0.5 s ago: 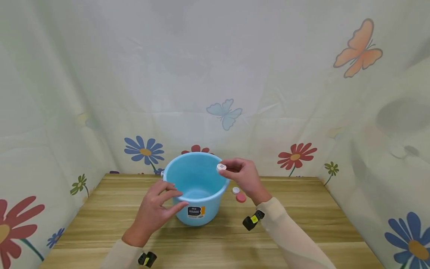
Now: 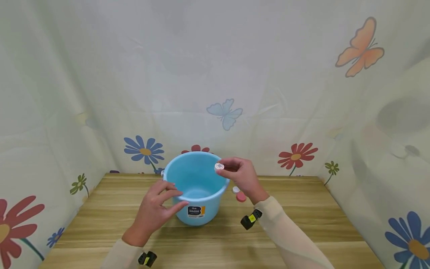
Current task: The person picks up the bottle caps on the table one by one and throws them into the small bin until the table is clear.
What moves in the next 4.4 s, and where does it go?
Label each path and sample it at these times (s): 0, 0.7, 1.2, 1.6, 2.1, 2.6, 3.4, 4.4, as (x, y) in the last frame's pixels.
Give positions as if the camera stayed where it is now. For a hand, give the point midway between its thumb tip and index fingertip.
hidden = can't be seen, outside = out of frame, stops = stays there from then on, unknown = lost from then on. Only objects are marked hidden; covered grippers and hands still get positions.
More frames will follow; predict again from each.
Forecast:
white bottle cap with printed top: (219, 166) (217, 166) (199, 190) stops
right hand: (213, 166) (211, 166) (217, 161) (222, 160) (232, 160) (242, 163) (245, 175) (246, 182)

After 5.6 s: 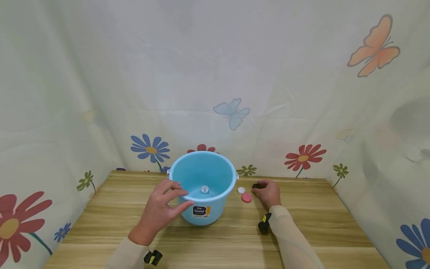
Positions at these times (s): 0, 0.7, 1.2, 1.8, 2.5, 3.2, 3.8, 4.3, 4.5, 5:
black bottle cap: (256, 186) (258, 186) (257, 185) (259, 182) (256, 180) (257, 173) (251, 172) (243, 171) (238, 171) (228, 169)
right hand: (250, 184) (251, 184) (251, 184) (252, 181) (249, 179) (250, 172) (244, 171) (236, 170) (231, 169) (222, 168)

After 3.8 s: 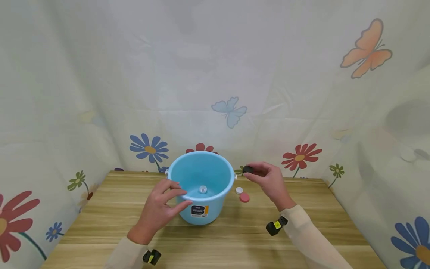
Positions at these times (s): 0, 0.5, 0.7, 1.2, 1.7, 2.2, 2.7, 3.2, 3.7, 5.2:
black bottle cap: (247, 170) (239, 169) (235, 168) (225, 167) (222, 168) (221, 168) (218, 175) hidden hidden hidden
right hand: (241, 169) (233, 168) (228, 167) (220, 166) (216, 167) (215, 167) (216, 164) (219, 162) (225, 162) (238, 176)

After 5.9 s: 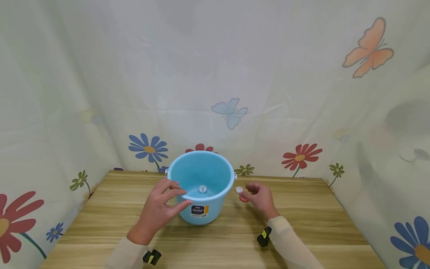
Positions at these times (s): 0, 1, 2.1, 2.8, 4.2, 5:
pink bottle cap: (244, 198) (244, 196) (244, 196) (247, 198) (247, 178) (239, 169)
right hand: (238, 187) (238, 193) (237, 194) (240, 196) (240, 177) (231, 168)

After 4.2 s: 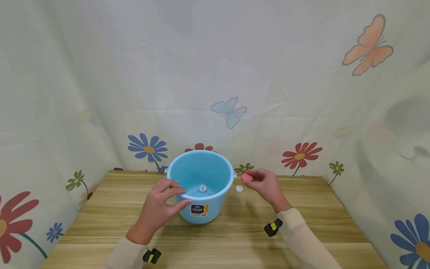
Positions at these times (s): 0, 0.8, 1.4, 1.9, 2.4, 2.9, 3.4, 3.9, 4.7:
pink bottle cap: (247, 177) (238, 169) (228, 169) (222, 168) (221, 168) (219, 170) hidden hidden hidden
right hand: (240, 176) (231, 168) (221, 167) (216, 166) (215, 167) (214, 165) (216, 162) (221, 161) (233, 161)

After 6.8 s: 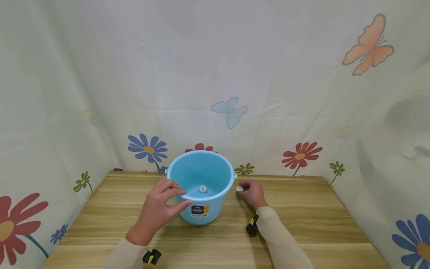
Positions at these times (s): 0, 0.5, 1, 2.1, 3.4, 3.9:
plain white bottle cap: (239, 188) (239, 189) (239, 188) (243, 190) (245, 176) (243, 172)
right hand: (233, 187) (233, 188) (233, 188) (236, 189) (237, 175) (236, 170)

